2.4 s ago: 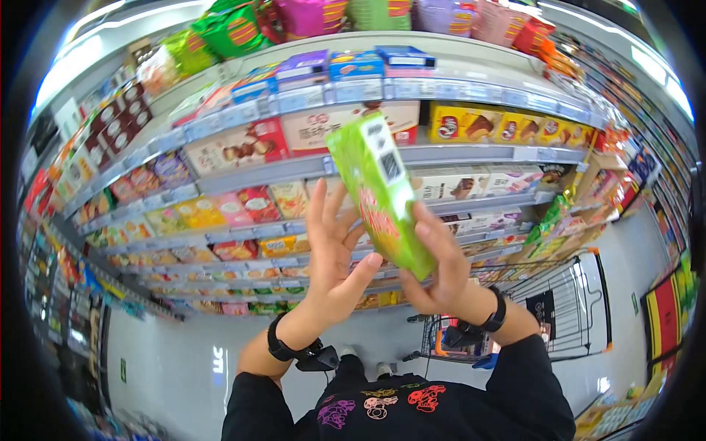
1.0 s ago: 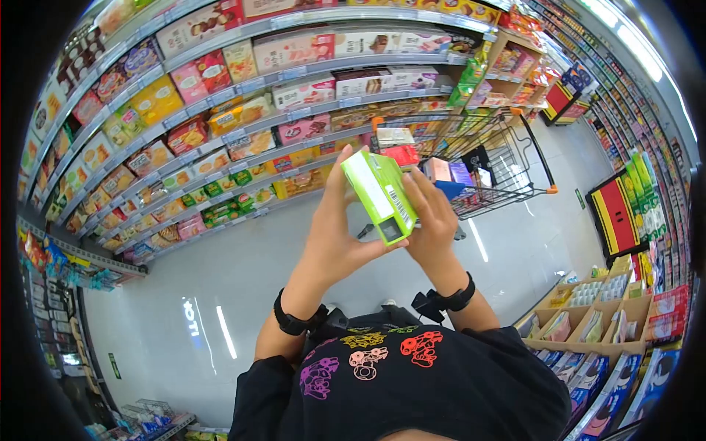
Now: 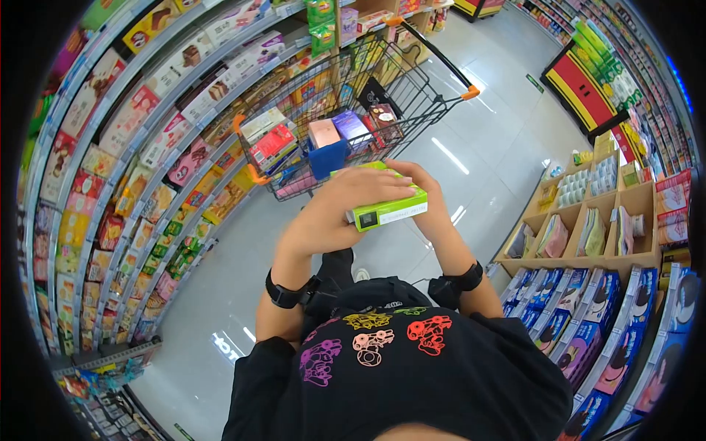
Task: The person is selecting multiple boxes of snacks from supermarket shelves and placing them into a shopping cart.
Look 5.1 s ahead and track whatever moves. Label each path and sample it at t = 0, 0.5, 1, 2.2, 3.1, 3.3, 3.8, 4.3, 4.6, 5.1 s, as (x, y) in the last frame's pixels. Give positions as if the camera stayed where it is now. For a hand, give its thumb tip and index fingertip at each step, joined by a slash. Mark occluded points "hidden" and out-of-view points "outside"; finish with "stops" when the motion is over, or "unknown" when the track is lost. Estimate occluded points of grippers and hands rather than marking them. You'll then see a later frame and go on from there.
bright green Pocky box: (388, 198) (364, 108) (350, 83) (386, 115) stops
left hand: (369, 215)/(408, 194) (366, 135)/(387, 101) (338, 83)/(336, 79) (384, 114)/(378, 115) (207, 211)/(208, 205) (168, 211)/(167, 205) (80, 128)/(82, 121) unknown
right hand: (390, 195)/(393, 163) (385, 101)/(375, 98) (362, 83)/(364, 72) (386, 109)/(394, 112) (233, 145)/(230, 139) (176, 136)/(173, 133) (106, 64)/(102, 60) (97, 29)/(99, 21) (95, 24)/(106, 15) unknown

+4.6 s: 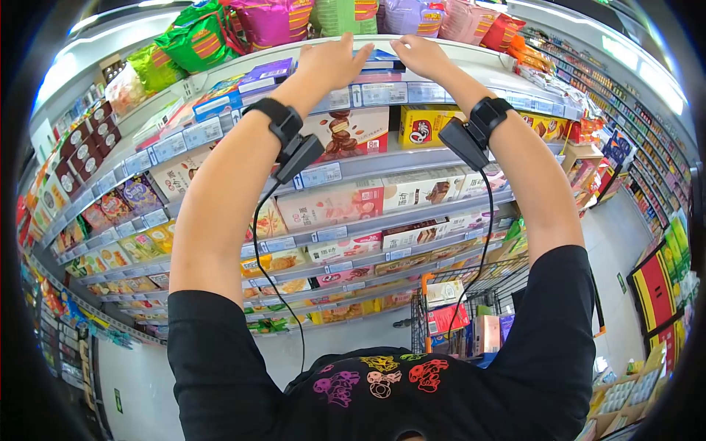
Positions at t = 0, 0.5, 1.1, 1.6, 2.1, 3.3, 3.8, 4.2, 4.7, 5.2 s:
dark blue snack box: (379, 58) (376, 36) (499, 150) (508, 303) (475, 419) (588, 348) (531, 311) (506, 321) (509, 325) (505, 330)
left hand: (364, 51)/(349, 36) (387, 33)/(367, 10) (465, 182)/(518, 113) (501, 330)/(531, 303) outside/(492, 433) (588, 364)/(587, 347) (533, 322)/(526, 307) (510, 330)/(498, 322) (513, 334)/(493, 327) (512, 346)/(511, 342)
right hand: (391, 43)/(400, 45) (385, 26)/(388, 35) (535, 133)/(470, 123) (551, 270)/(502, 280) (493, 390)/(457, 417) (588, 358)/(587, 348) (538, 326)/(537, 312) (516, 331)/(515, 320) (517, 335)/(516, 326) (540, 353)/(540, 347)

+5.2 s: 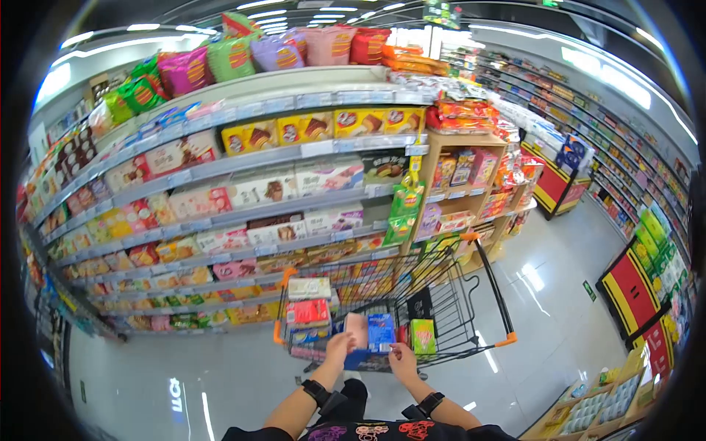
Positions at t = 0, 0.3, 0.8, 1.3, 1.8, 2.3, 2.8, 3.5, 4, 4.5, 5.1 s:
pale green and white snack box: hidden hidden hidden (108, 149) (108, 149) (106, 145) (98, 138) (103, 198) (121, 271) (167, 407) outside
left hand: (347, 337)/(351, 334) (282, 374)/(284, 370) (184, 386)/(187, 382) (120, 362)/(120, 357) (80, 204)/(82, 202) (97, 140)/(104, 143) (97, 148)/(99, 136) (95, 222)/(88, 197) (108, 274)/(108, 260) (142, 400)/(141, 401) outside
right hand: (391, 353)/(392, 347) (374, 379)/(372, 377) (226, 397)/(227, 392) (146, 323)/(145, 318) (104, 174)/(104, 168) (105, 144)/(114, 139) (100, 143)/(105, 131) (100, 197)/(108, 193) (121, 268)/(121, 262) (178, 428)/(169, 397) outside

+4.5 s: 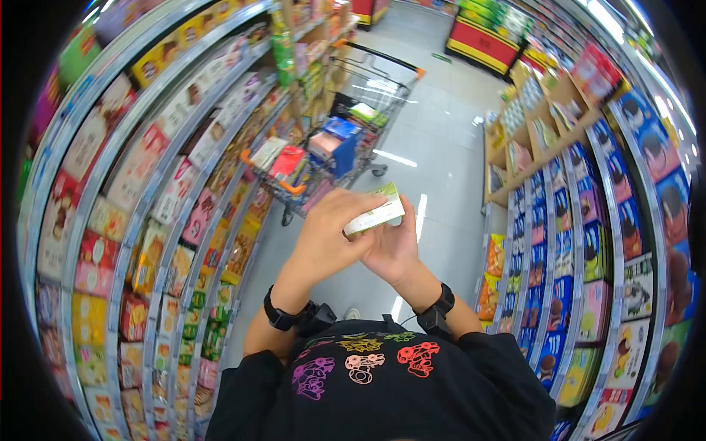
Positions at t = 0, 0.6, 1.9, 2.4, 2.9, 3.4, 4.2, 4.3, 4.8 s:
pale green and white snack box: (375, 211) (443, 146) (344, 108) (348, 121) (349, 122) (350, 122) (358, 114) (358, 114) hidden
left hand: (368, 230)/(381, 200) (449, 149)/(461, 132) (349, 100)/(350, 106) (351, 111)/(356, 115) (350, 114)/(357, 116) (350, 113)/(357, 115) (332, 120)/(332, 126) (319, 144)/(319, 152) (268, 224)/(273, 233)
right hand: (407, 196)/(364, 194) (459, 146)/(437, 136) (348, 107)/(349, 109) (352, 120)/(351, 124) (356, 120)/(357, 125) (358, 122)/(358, 128) (341, 110)/(337, 109) (329, 121)/(327, 122) (253, 170)/(249, 169)

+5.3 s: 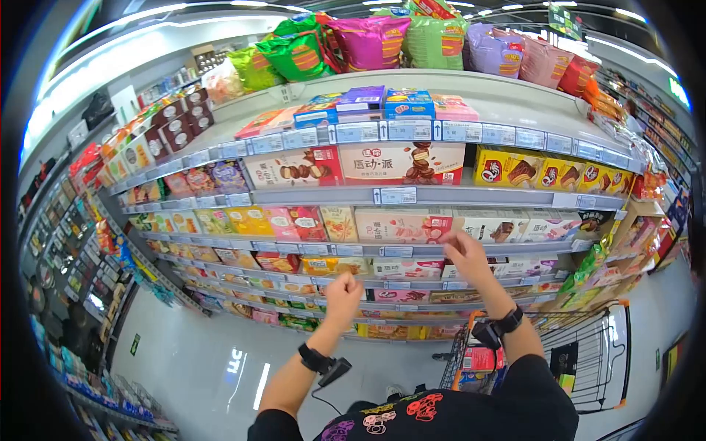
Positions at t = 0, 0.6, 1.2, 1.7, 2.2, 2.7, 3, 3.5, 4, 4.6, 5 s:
purple Pocky box: (361, 98) (361, 98) (361, 99) (356, 94) (340, 83) (282, 204) (286, 234) (326, 271) (406, 413) outside hidden
left hand: (359, 282)/(348, 292) (338, 98)/(329, 96) (346, 117)/(334, 98) (346, 112)/(333, 98) (333, 104)/(320, 87) (321, 220)/(285, 151) (335, 257)/(310, 196) (365, 315)/(365, 266) (407, 422)/(445, 381) outside outside
right hand: (445, 248)/(443, 244) (369, 102)/(381, 88) (360, 123)/(382, 92) (357, 113)/(376, 76) (321, 103)/(334, 55) (303, 218)/(265, 176) (309, 251)/(266, 210) (336, 301)/(326, 257) (395, 427)/(423, 390) outside outside

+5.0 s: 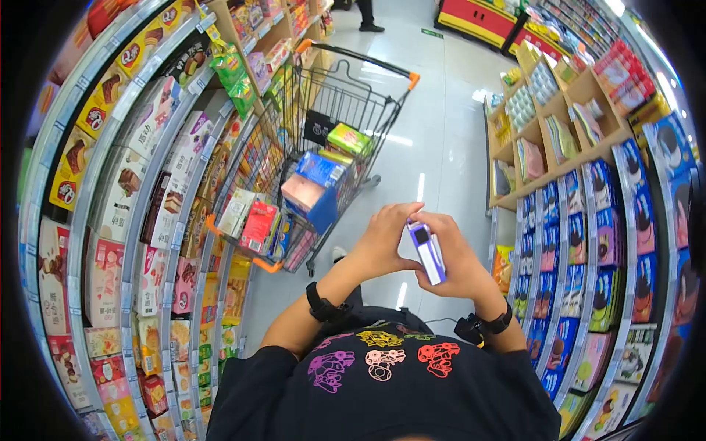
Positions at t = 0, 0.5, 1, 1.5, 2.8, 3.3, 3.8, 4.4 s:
purple Pocky box: (426, 252) (335, 82) (305, 84) (347, 100) (354, 146) hidden hidden hidden
left hand: (418, 259)/(422, 206) (340, 117)/(350, 118) (307, 120)/(303, 118) (350, 132)/(343, 132) (307, 313)/(299, 308) outside unknown
right hand: (424, 269)/(421, 217) (364, 149)/(327, 132) (329, 119)/(323, 104) (353, 123)/(352, 118) (319, 297)/(302, 301) (164, 373)/(171, 379) unknown

